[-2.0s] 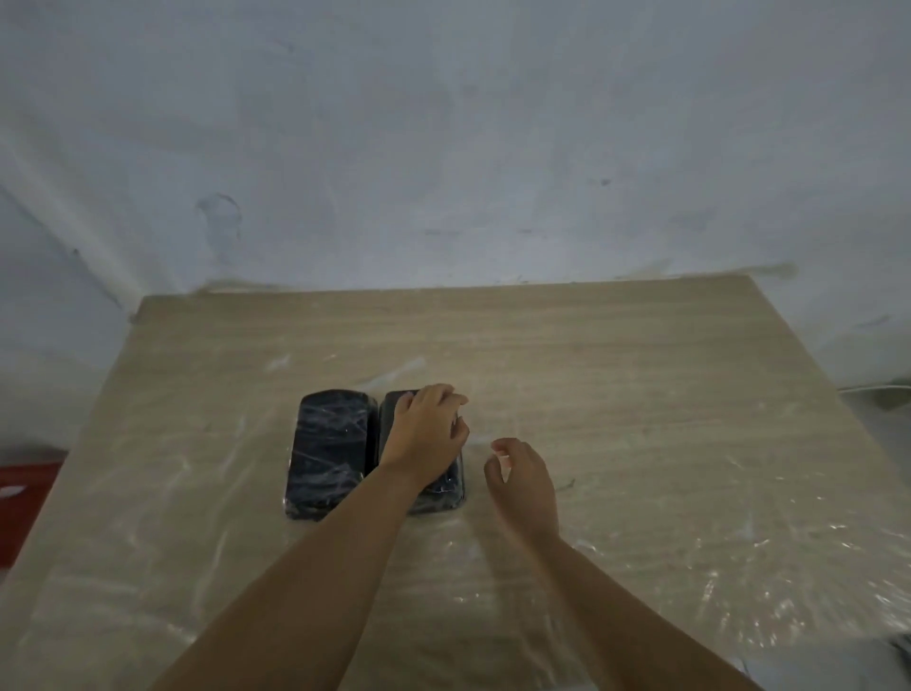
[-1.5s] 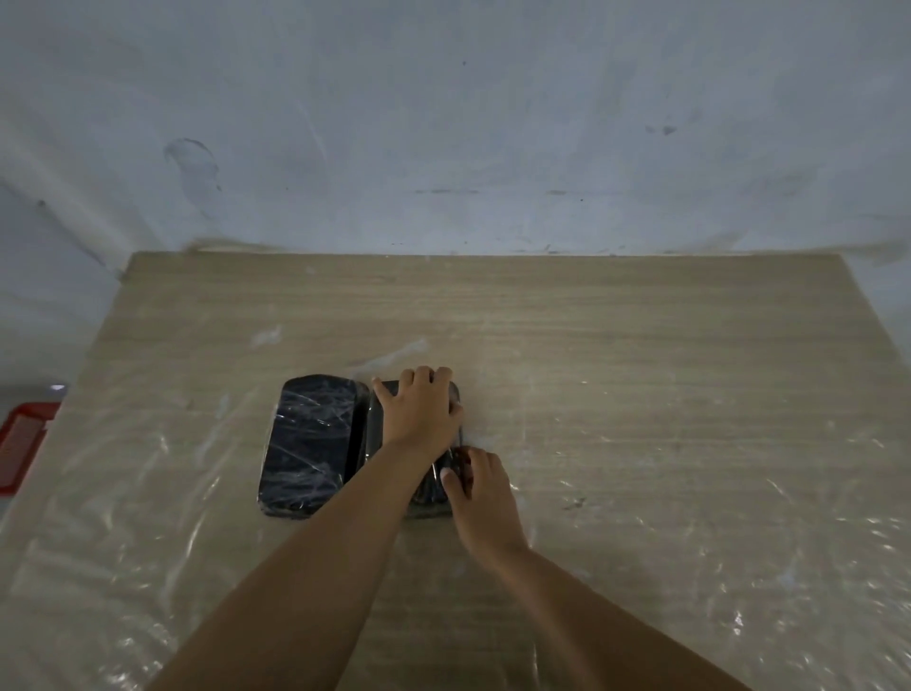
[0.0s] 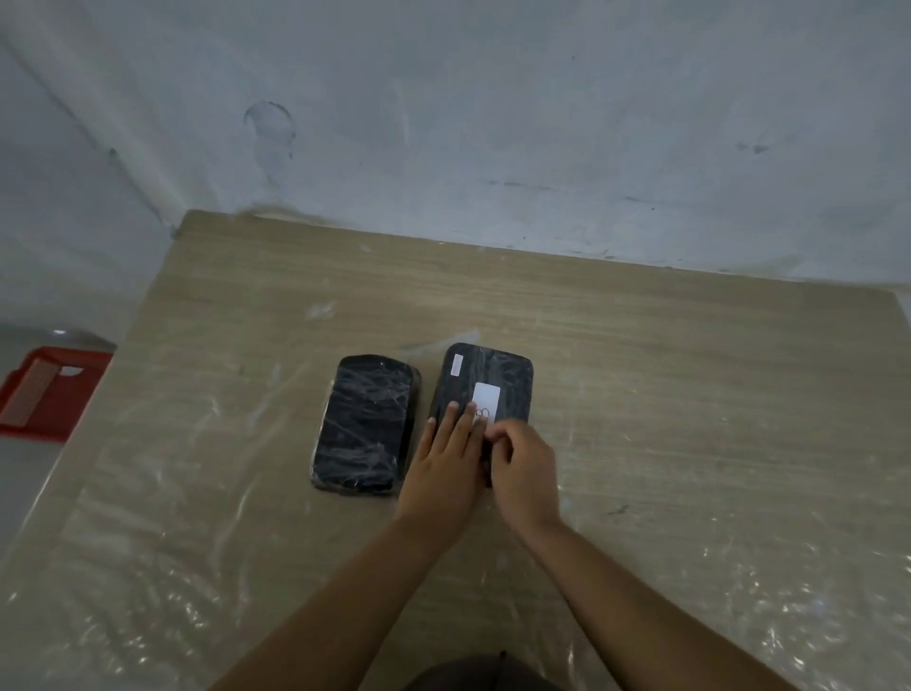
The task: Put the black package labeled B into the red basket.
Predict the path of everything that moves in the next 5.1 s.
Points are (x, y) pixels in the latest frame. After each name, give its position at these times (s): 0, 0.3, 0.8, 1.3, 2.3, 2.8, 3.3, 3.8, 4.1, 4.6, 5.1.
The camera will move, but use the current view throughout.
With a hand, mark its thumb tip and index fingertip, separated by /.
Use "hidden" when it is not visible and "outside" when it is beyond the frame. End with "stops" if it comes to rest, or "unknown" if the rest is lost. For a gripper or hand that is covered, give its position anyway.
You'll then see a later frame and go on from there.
black package labeled B: (481, 406) (481, 414) (503, 421) (526, 417) (446, 360) (178, 440) outside outside outside outside outside
left hand: (482, 453)/(481, 406) (482, 457)/(470, 413) (522, 481)/(478, 413) (503, 463)/(497, 390) (419, 391)/(394, 309) (207, 450)/(172, 357) outside outside outside outside outside
right hand: (499, 435)/(485, 439) (483, 370)/(468, 350) (530, 406)/(533, 369) (535, 454)/(564, 415) (517, 393)/(548, 353) (291, 463)/(334, 407) outside outside outside outside outside

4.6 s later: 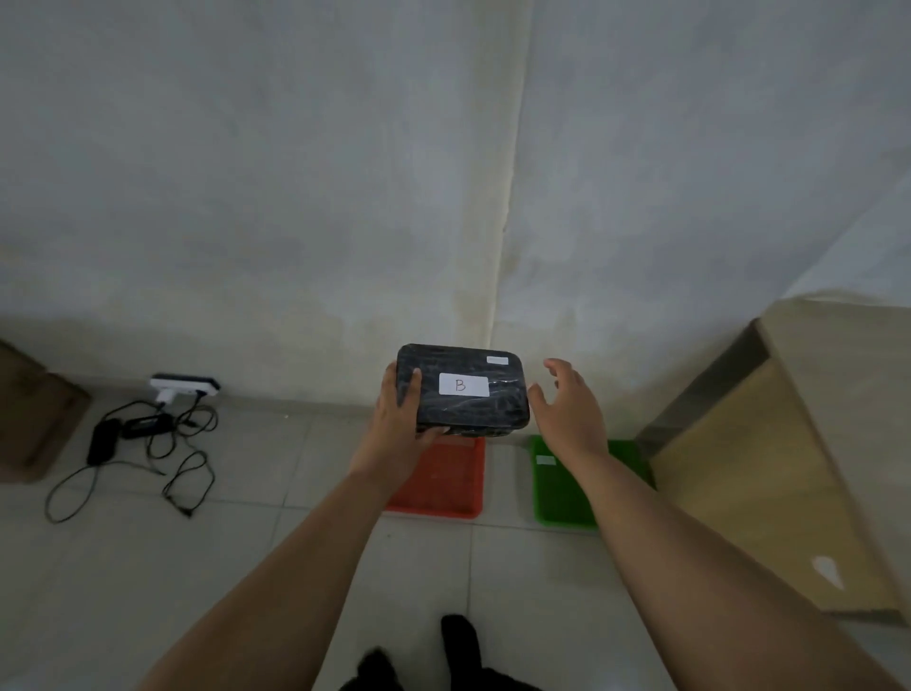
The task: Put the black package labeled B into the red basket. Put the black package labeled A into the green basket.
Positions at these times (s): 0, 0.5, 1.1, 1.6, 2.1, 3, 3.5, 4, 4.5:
black package labeled B: (461, 388) (419, 440) (426, 470) (439, 472) (450, 462) (451, 456) stops
left hand: (441, 423)/(409, 364) (399, 461)/(383, 415) (415, 485)/(401, 452) (432, 487)/(421, 459) (440, 478)/(430, 449) (448, 467)/(428, 443) (418, 445)/(421, 432) (395, 379)/(403, 361) (550, 409)/(554, 375)
right hand: (530, 382)/(543, 360) (471, 442)/(485, 426) (458, 465)/(467, 456) (464, 474)/(473, 457) (467, 475)/(473, 462) (470, 471)/(473, 464) (453, 448)/(459, 435) (461, 391)/(472, 370) (646, 427)/(653, 384)

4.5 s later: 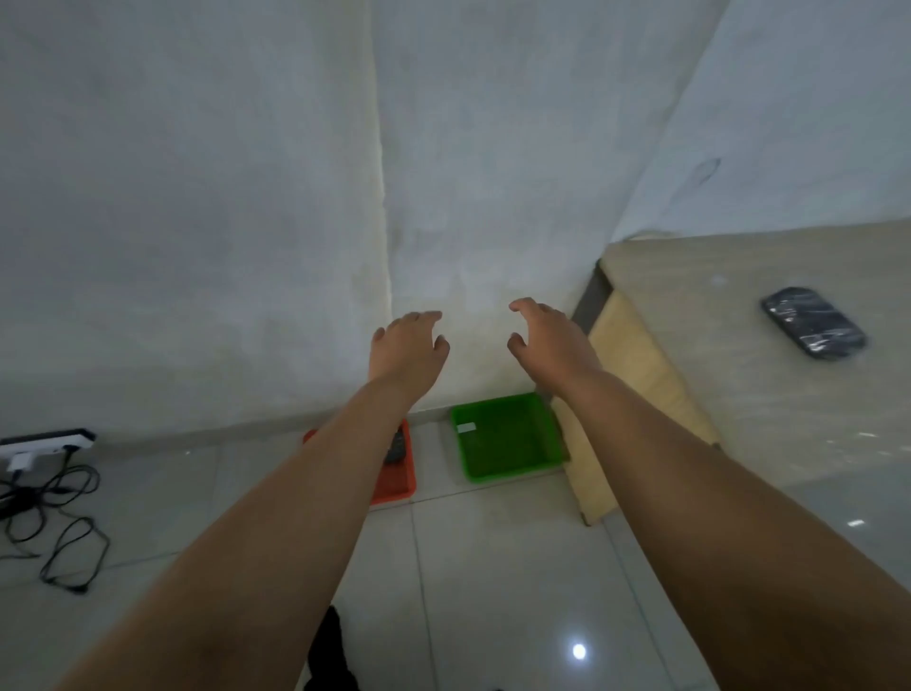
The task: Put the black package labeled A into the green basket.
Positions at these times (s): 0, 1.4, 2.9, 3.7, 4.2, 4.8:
black package labeled A: (813, 322) (813, 322) (779, 310) (763, 326) (760, 330) (779, 318)
left hand: (440, 334)/(439, 309) (802, 281)/(788, 268) (768, 288)/(746, 286) (794, 357)/(764, 344) (826, 350)/(764, 343) (790, 344)/(752, 310)
right hand: (513, 330)/(513, 300) (840, 294)/(831, 284) (802, 348)/(792, 316) (765, 298)/(750, 299) (757, 314)/(734, 304) (814, 336)/(802, 311)

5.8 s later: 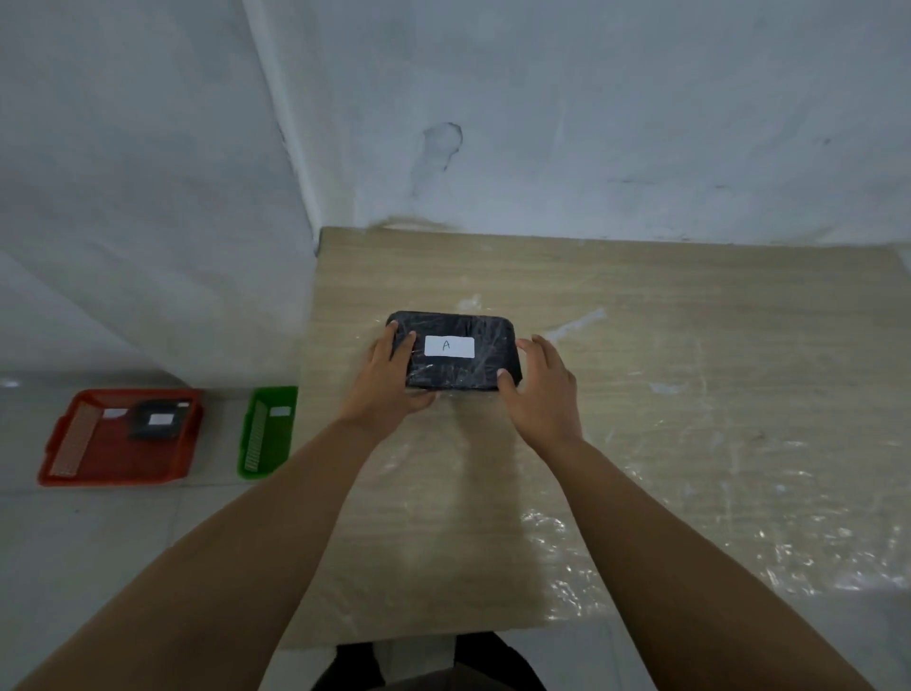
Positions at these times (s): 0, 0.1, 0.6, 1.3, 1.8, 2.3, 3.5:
black package labeled A: (453, 350) (436, 347) (344, 370) (145, 388) (91, 347) (205, 404) (332, 418)
left hand: (435, 388)/(405, 326) (418, 383)/(389, 320) (321, 412)/(290, 339) (120, 435)/(87, 360) (66, 382)/(45, 327) (190, 426)/(178, 390) (322, 436)/(315, 409)
right hand: (502, 367)/(520, 339) (488, 362)/(508, 332) (400, 396)/(425, 354) (217, 401)/(243, 357) (154, 381)/(182, 349) (249, 417)/(269, 398) (333, 439)/(350, 421)

